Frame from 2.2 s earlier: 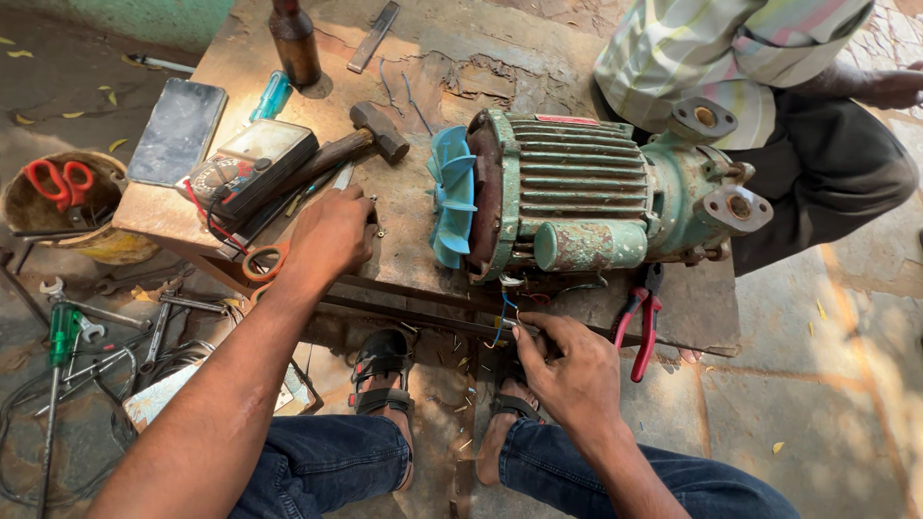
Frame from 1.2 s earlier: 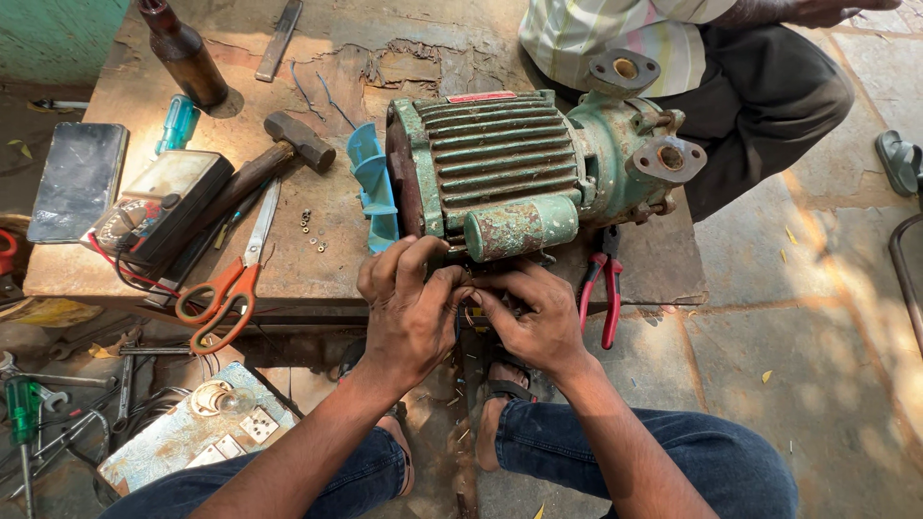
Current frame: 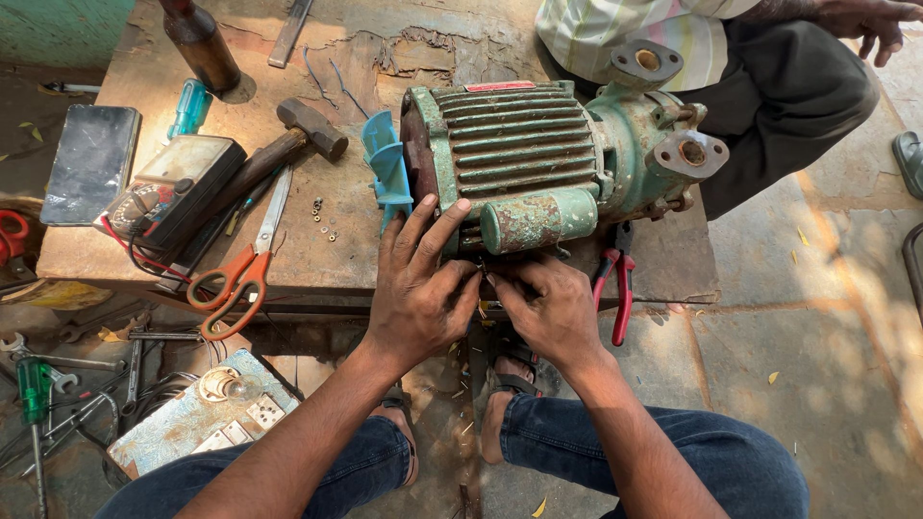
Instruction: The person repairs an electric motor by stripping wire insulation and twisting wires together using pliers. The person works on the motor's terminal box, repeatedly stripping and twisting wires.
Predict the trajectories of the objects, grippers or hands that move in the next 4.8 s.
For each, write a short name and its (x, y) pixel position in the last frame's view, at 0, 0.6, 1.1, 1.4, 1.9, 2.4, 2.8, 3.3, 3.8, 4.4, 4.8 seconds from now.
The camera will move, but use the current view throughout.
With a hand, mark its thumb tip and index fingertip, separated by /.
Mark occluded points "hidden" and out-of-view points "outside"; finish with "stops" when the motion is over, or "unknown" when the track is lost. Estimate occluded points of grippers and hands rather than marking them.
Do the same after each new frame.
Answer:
bunch of thin colored motor wires: (483, 291) (484, 280) (483, 293) (477, 297) (471, 301) (475, 287) (470, 280) (474, 277) (478, 273) stops
left hand: (478, 280)/(469, 274) (476, 269)/(467, 266) (473, 272)/(469, 250) (458, 288)/(460, 265) (471, 288)/(466, 279) (466, 285)/(464, 276) (471, 282)/(465, 273) (464, 284)/(467, 273) (474, 281)/(469, 267) stops
right hand: (496, 279)/(499, 271) (494, 267)/(504, 263) (500, 270)/(512, 272) (486, 321)/(502, 302) (495, 288)/(503, 282) (497, 270)/(503, 273) (478, 280)/(485, 270) (481, 288)/(481, 274) (487, 282)/(495, 282) stops

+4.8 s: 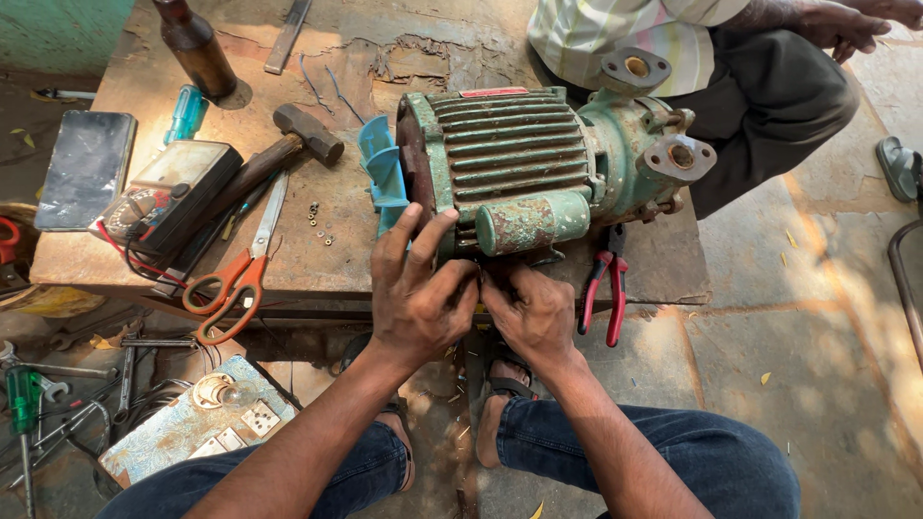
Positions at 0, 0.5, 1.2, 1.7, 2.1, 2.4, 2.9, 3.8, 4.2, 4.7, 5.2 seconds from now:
bunch of thin colored motor wires: (480, 273) (482, 272) (471, 284) (471, 293) (472, 293) (473, 291) (475, 292) (475, 298) (467, 296) stops
left hand: (472, 277)/(468, 271) (475, 276)/(463, 268) (472, 270)/(420, 231) (471, 272)/(421, 224) (476, 271)/(417, 214) (473, 268)/(420, 224) (474, 269)/(423, 219) (309, 205)/(299, 200) (321, 241)/(319, 231) (316, 228)/(313, 227) (450, 294)/(447, 295)
right hand: (488, 280)/(500, 281) (492, 275)/(501, 281) (486, 298)/(483, 269) (499, 293)/(496, 271) (487, 297)/(487, 278) (481, 311)/(486, 277) (478, 318)/(485, 267) (490, 326)/(495, 276) (500, 321)/(500, 282) (517, 308)/(518, 275) (484, 307)/(484, 294)

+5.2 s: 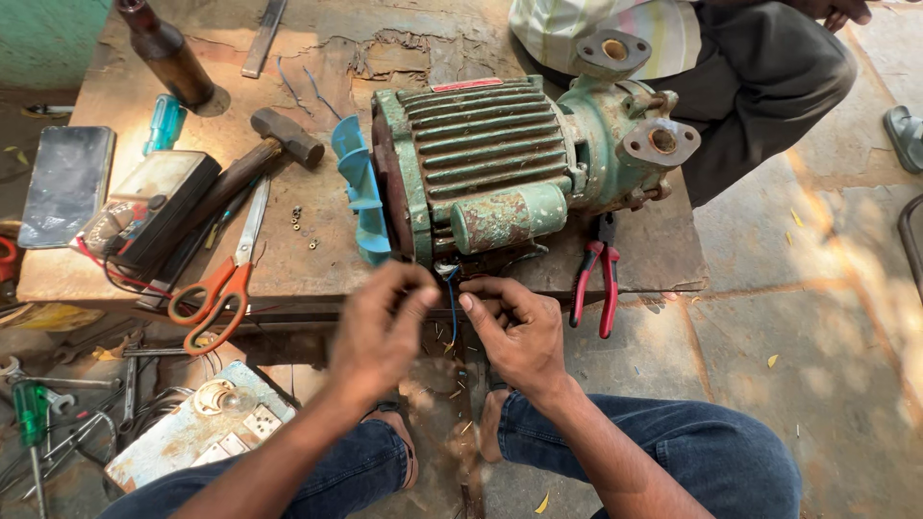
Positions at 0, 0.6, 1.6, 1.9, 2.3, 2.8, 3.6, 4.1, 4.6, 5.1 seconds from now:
bunch of thin colored motor wires: (453, 290) (456, 285) (462, 272) (461, 271) (461, 272) (462, 278) (452, 289) (443, 303) (443, 303) (442, 294)
left hand: (431, 287)/(430, 288) (447, 280)/(438, 266) (460, 277)/(450, 266) (459, 275)/(447, 273) (458, 267)/(442, 273) (451, 262)/(416, 231) (316, 249)/(311, 235) (320, 257)/(315, 256) (440, 335)/(426, 344) (431, 280)/(409, 223)
right hand: (468, 299)/(468, 286) (479, 277)/(485, 280) (474, 275)/(484, 275) (474, 276)/(479, 272) (475, 268)/(486, 277) (476, 267)/(488, 276) (479, 271)/(493, 273) (456, 313)/(461, 307) (427, 361)/(433, 342) (467, 284)/(477, 271)

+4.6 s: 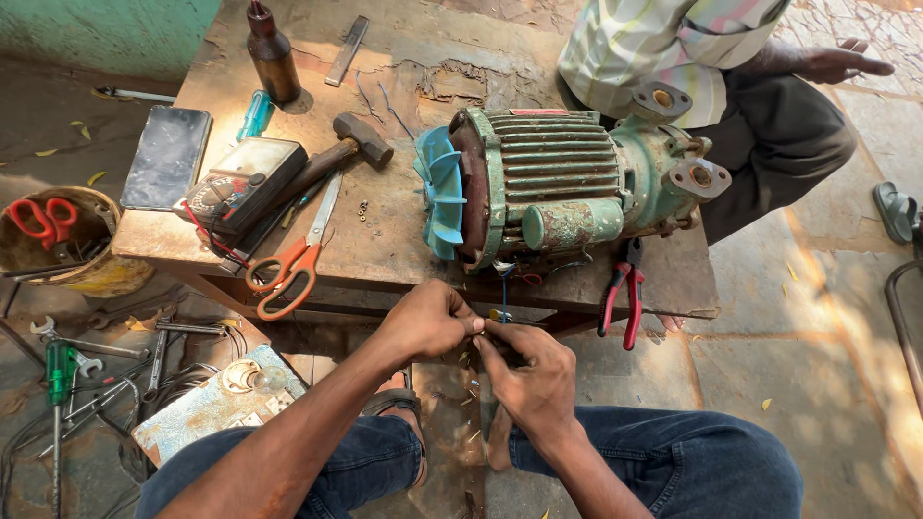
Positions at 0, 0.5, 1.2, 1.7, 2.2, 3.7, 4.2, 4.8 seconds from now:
left hand: (483, 324)/(466, 333) (487, 271)/(483, 216) (504, 274)/(503, 198) (500, 273)/(502, 196) (500, 273)/(500, 196) (506, 268)/(501, 194) (499, 273)/(499, 193) (501, 279)/(504, 195)
right hand: (481, 339)/(487, 323) (516, 278)/(523, 269) (515, 272)/(525, 270) (522, 274)/(507, 282) (512, 288)/(527, 270) (513, 297)/(529, 273) (513, 293)/(530, 272) (513, 278)/(527, 272)

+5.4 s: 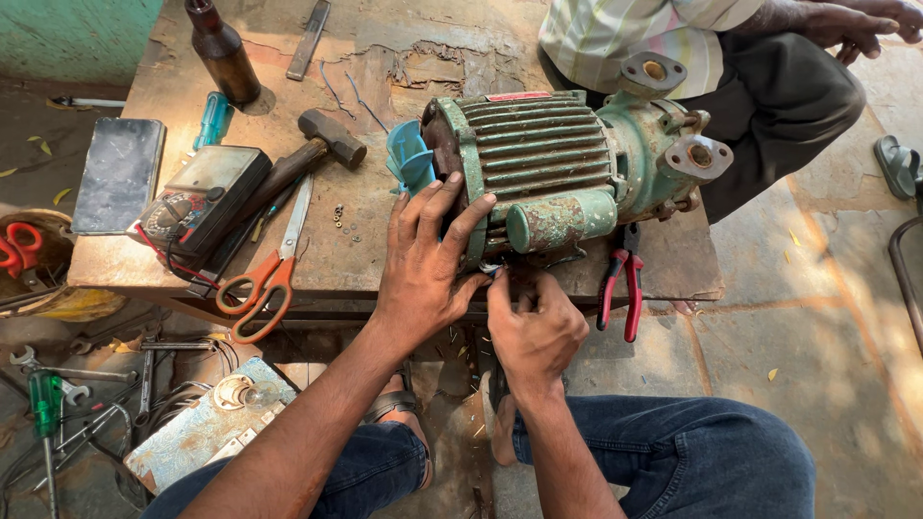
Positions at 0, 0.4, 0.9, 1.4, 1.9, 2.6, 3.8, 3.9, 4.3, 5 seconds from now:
red-handled pliers: (626, 265) (626, 265) (626, 265) (626, 265) (640, 305) (536, 348) (527, 350) (523, 352) (536, 353) (525, 350)
bunch of thin colored motor wires: (492, 271) (494, 271) (492, 271) (493, 293) stops
left hand: (496, 275)/(487, 199) (493, 279)/(490, 200) (491, 277)/(489, 199) (487, 283)/(489, 202) (488, 279)/(454, 209) (551, 328)/(559, 334) (543, 322)/(547, 344) (544, 315)/(544, 338) (548, 341)/(562, 346) (544, 338)/(547, 347)
right hand: (508, 275)/(516, 290) (507, 275)/(515, 286) (508, 276)/(517, 283) (582, 279)/(591, 280) (625, 326)/(615, 328) (519, 427)/(555, 350) (550, 410)/(541, 371) (533, 410)/(565, 375) (552, 422)/(537, 396) (544, 431)/(540, 405)

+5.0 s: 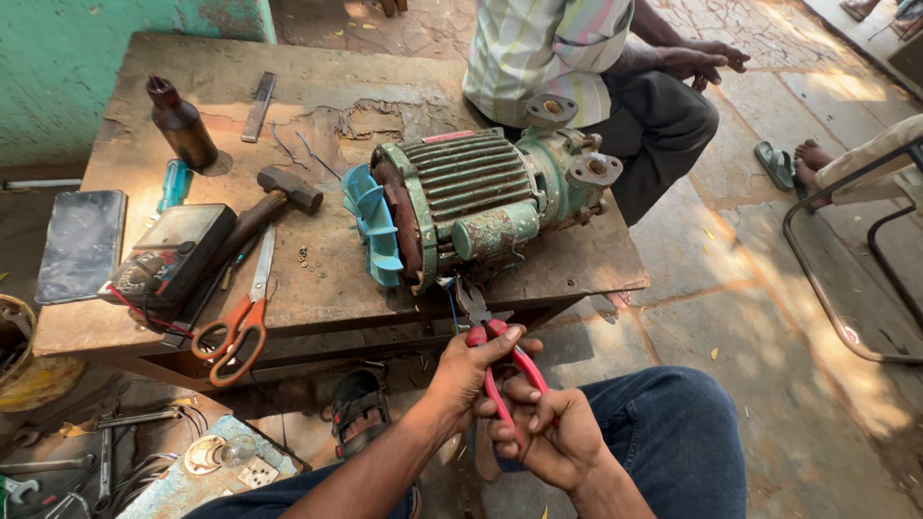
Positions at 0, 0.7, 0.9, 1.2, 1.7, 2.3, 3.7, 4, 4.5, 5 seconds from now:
red-handled pliers: (493, 343) (500, 343) (503, 348) (500, 347) (505, 338) (525, 383) (498, 338) (500, 335) (504, 342) (503, 330)
left hand: (509, 332)/(514, 341) (524, 327)/(505, 344) (531, 336)/(505, 342) (519, 331)/(513, 319) (526, 315)/(515, 320) (460, 294)/(453, 271) (450, 291)/(453, 275) stops
right hand: (522, 417)/(516, 395) (538, 427)/(519, 401) (527, 435)/(499, 398) (524, 431)/(510, 374) (531, 418)/(515, 387) (528, 473)/(501, 427) (519, 405)/(509, 360) (515, 405)/(504, 357) (526, 410)/(514, 364) (521, 403)/(516, 323)

